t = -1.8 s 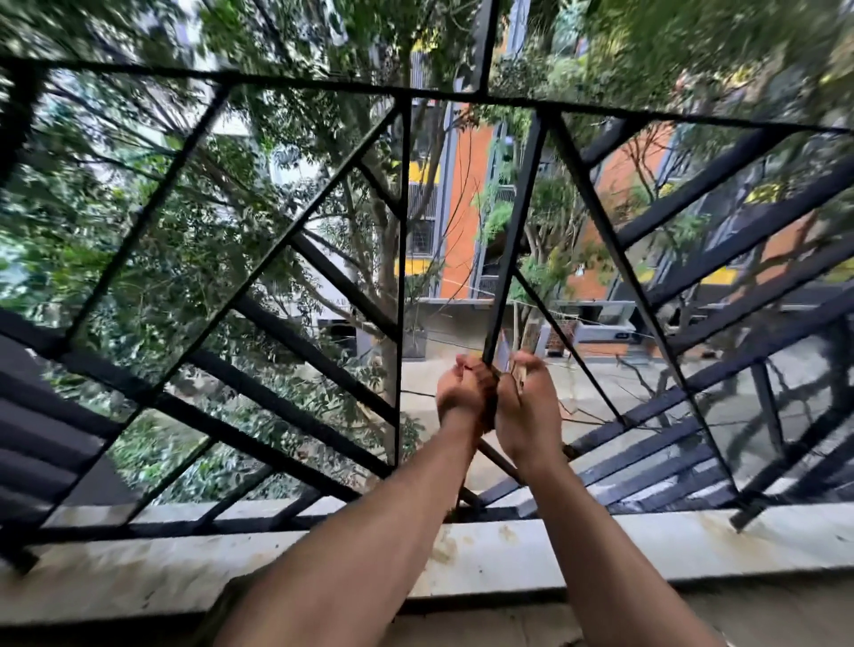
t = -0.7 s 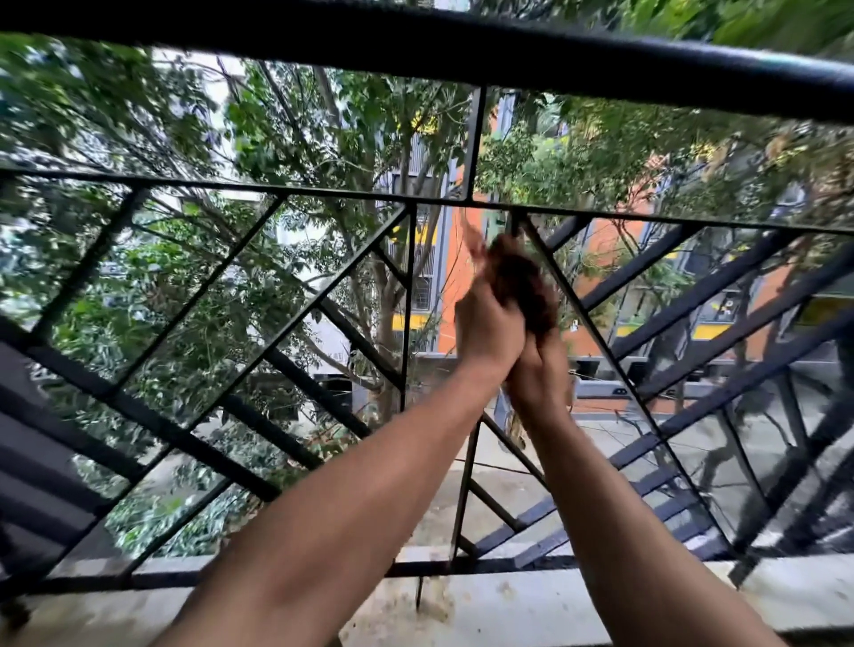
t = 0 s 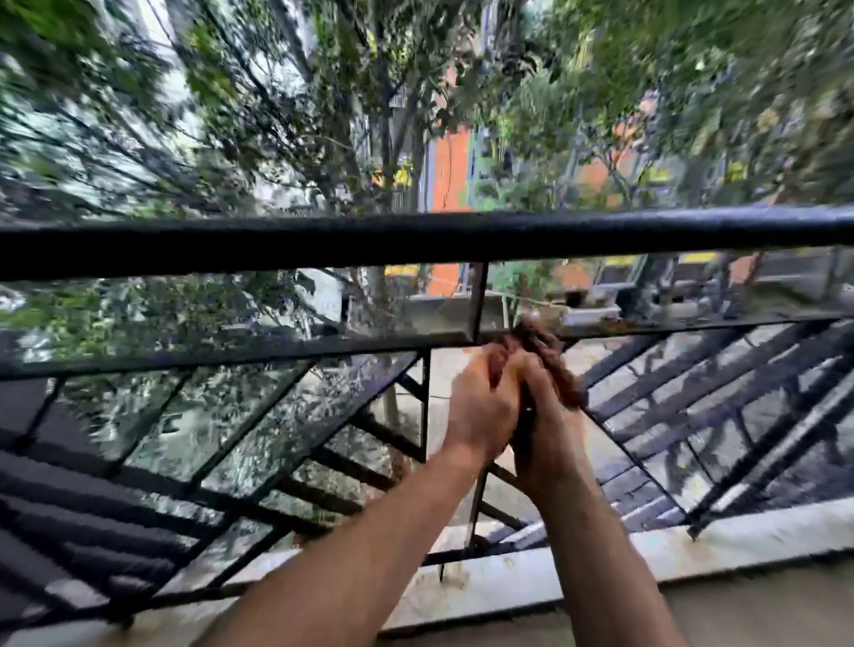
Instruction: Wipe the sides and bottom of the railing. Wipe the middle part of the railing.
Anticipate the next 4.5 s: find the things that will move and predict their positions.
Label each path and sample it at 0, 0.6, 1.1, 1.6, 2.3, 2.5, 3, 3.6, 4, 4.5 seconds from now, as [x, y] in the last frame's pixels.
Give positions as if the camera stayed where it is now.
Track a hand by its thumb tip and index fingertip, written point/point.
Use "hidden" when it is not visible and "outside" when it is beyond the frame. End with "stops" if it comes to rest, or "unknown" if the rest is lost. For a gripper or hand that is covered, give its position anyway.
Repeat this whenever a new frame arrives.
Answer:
brown cleaning cloth: [536, 363] [554, 329] [554, 329] [598, 171] [594, 258] [712, 226] outside outside outside outside
left hand: [519, 357]/[521, 372] [460, 324]/[458, 318] [466, 312]/[468, 303] [467, 139]/[461, 137] [649, 100]/[621, 151] [652, 123]/[626, 166] [761, 138]/[728, 178] outside/[816, 210] outside/[830, 215] outside
right hand: [518, 368]/[511, 349] [573, 353]/[559, 306] [559, 349]/[549, 317] [512, 184]/[508, 151] [603, 287]/[586, 205] [694, 232]/[688, 195] [830, 230]/[808, 187] outside outside outside

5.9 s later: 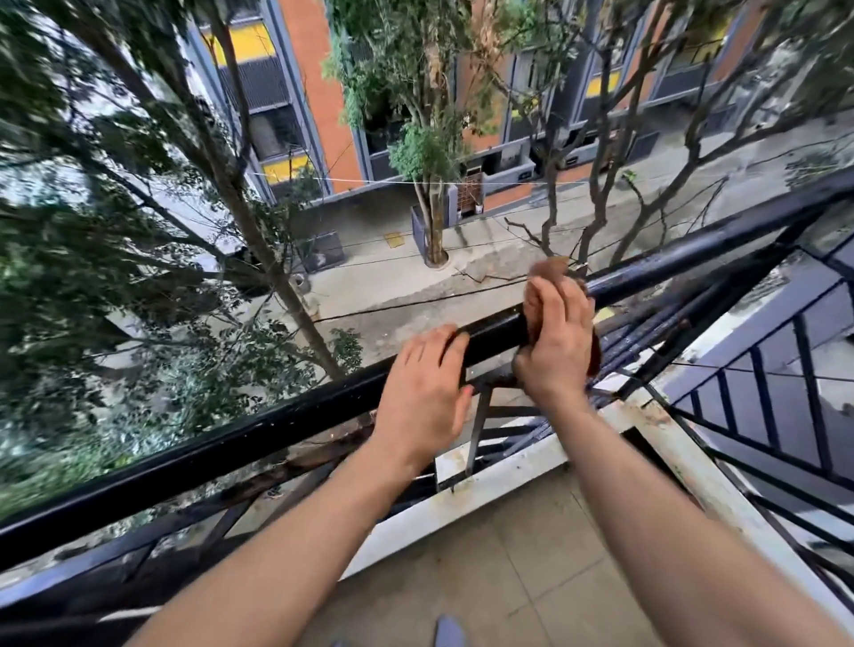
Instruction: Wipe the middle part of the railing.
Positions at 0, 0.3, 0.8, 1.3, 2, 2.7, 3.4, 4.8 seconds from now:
brown cleaning cloth: [560, 310] [492, 361] [468, 391] [461, 406] [292, 463] [146, 545] [204, 507] [75, 579]
left hand: [463, 396]/[454, 348] [407, 450]/[409, 420] [415, 445]/[411, 408] [397, 454]/[391, 419] [264, 486]/[266, 474] [65, 573]/[67, 553] outside outside
right hand: [516, 356]/[538, 291] [432, 393]/[492, 349] [462, 403]/[461, 389] [458, 433]/[450, 383] [295, 517]/[284, 469] [157, 587]/[137, 530] [204, 558]/[223, 495] [115, 621]/[52, 575]

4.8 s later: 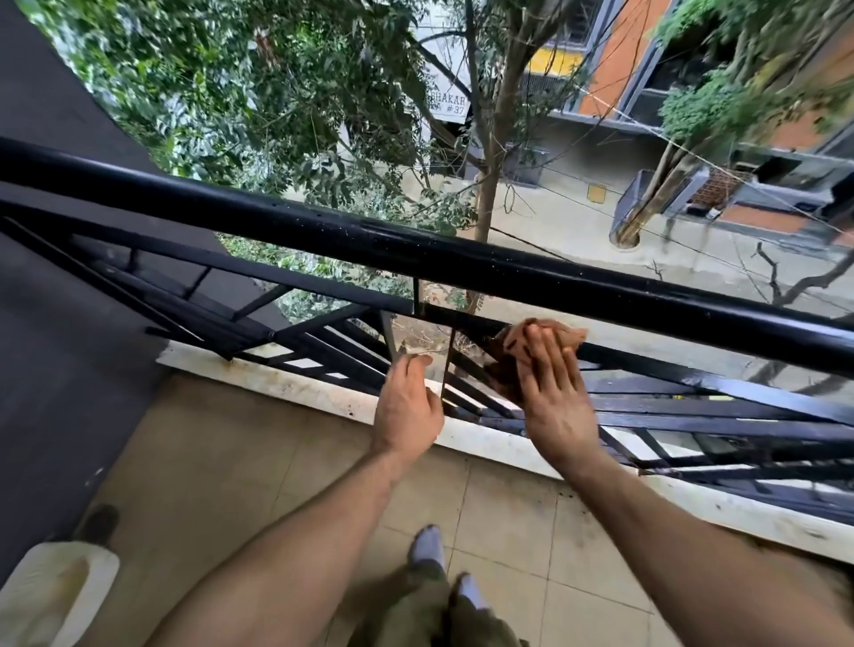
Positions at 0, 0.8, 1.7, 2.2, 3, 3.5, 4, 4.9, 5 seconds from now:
brown cleaning cloth: [531, 350] [438, 368] [465, 364] [488, 390] [580, 425] [549, 439] [495, 411] [464, 398] [489, 416]
left hand: [427, 390]/[430, 362] [419, 386]/[422, 377] [447, 336]/[474, 330] [477, 364]/[464, 356] [477, 372]/[462, 366] [470, 378]/[463, 364] [441, 365]/[465, 362] [438, 366]/[463, 369] [441, 372]/[462, 366]
right hand: [530, 401]/[532, 336] [447, 373]/[450, 336] [463, 365]/[461, 365] [486, 408]/[491, 391] [548, 419]/[552, 409] [537, 414]/[539, 400] [476, 426]/[499, 399] [458, 411]/[466, 397] [479, 412]/[483, 406]

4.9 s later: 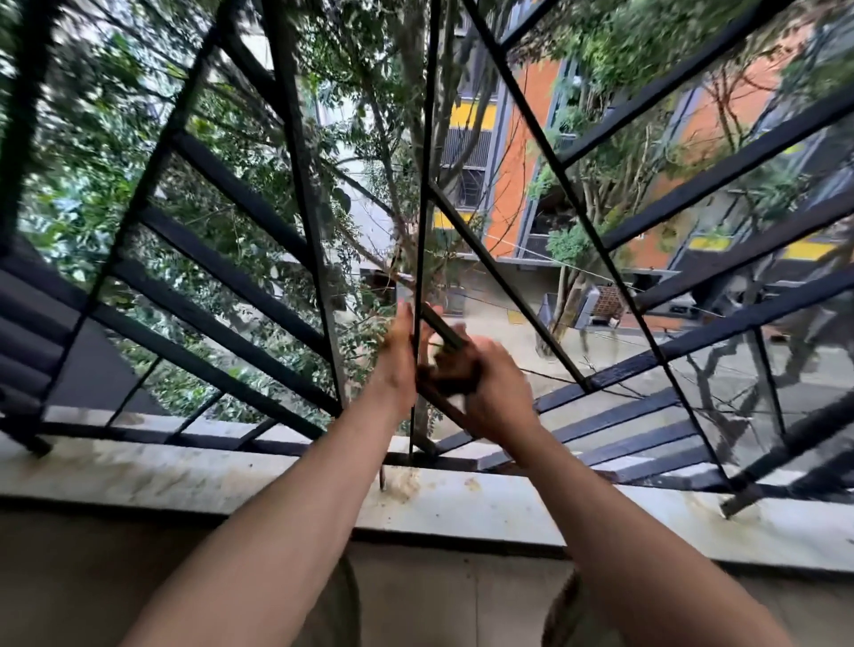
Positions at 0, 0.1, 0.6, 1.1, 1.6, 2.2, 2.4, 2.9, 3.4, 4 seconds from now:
brown cleaning cloth: [454, 368] [500, 407] [500, 414] [550, 410] [499, 446] [431, 407] [407, 378] [557, 429] [442, 444] [439, 459]
left hand: [402, 302]/[444, 310] [409, 302]/[442, 311] [461, 323]/[438, 339] [463, 326]/[435, 341] [406, 334]/[440, 353] [393, 339]/[434, 356] [383, 345]/[432, 357] [400, 353]/[433, 368] [409, 365]/[438, 371] [409, 384]/[433, 411]
right hand: [448, 393]/[457, 369] [482, 402]/[486, 394] [511, 429]/[500, 378] [514, 404]/[505, 379] [486, 436]/[481, 407] [435, 411]/[418, 396] [420, 365]/[405, 345] [489, 431]/[484, 412] [428, 479]/[434, 430] [446, 482]/[432, 433]

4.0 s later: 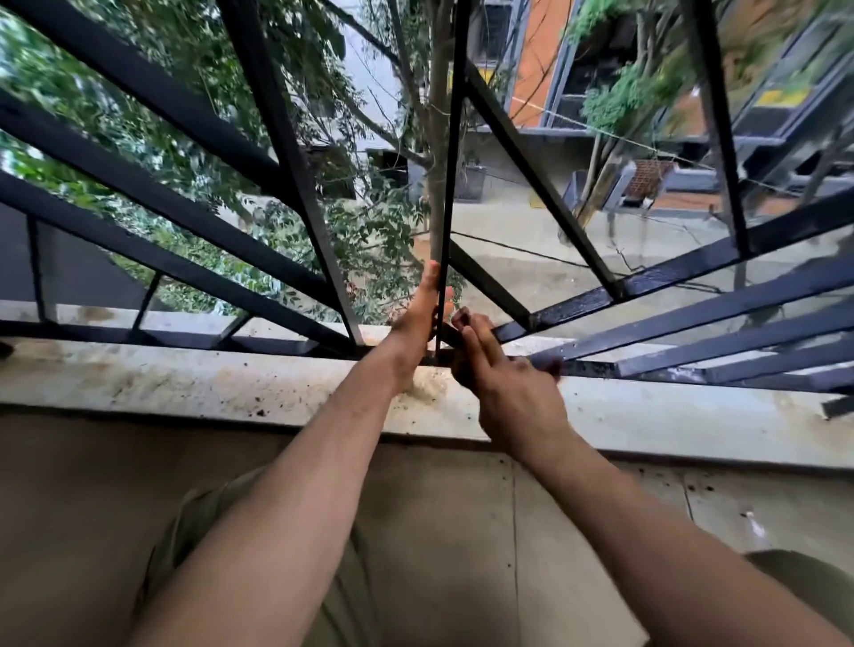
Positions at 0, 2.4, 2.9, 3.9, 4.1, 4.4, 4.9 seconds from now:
brown cleaning cloth: [475, 358] [491, 377] [486, 382] [513, 364] [517, 327] [502, 343] [528, 355]
left hand: [434, 256]/[469, 295] [439, 318]/[461, 297] [428, 319]/[445, 324] [456, 335]/[484, 328] [472, 328]/[496, 314] [476, 323]/[492, 302] [482, 305]/[496, 304]
right hand: [485, 385]/[466, 324] [502, 399]/[481, 368] [506, 371]/[526, 351] [495, 365]/[515, 345] [486, 352]/[506, 319] [470, 359]/[473, 326] [532, 377]/[534, 313]

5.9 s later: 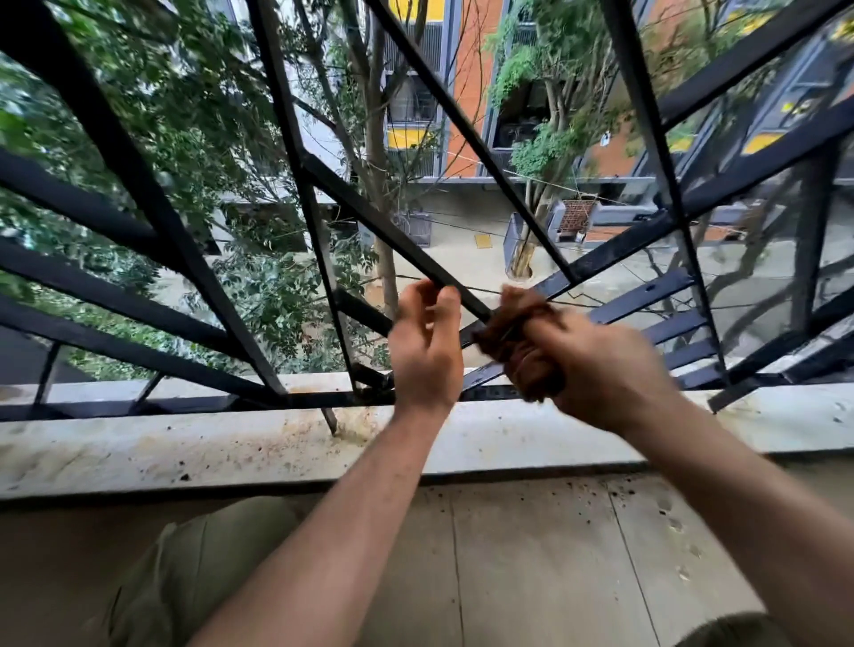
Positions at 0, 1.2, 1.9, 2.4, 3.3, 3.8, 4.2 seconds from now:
brown cleaning cloth: [520, 343] [627, 277] [640, 299] [650, 280] [446, 459] [510, 419] [564, 385]
left hand: [447, 295]/[454, 311] [537, 257]/[558, 268] [562, 313]/[567, 318] [480, 343]/[486, 350] [474, 365]/[459, 364] unknown
right hand: [551, 366]/[537, 316] [638, 279]/[648, 189] [652, 317]/[697, 268] [646, 321]/[665, 277] [452, 444]/[447, 429] unknown

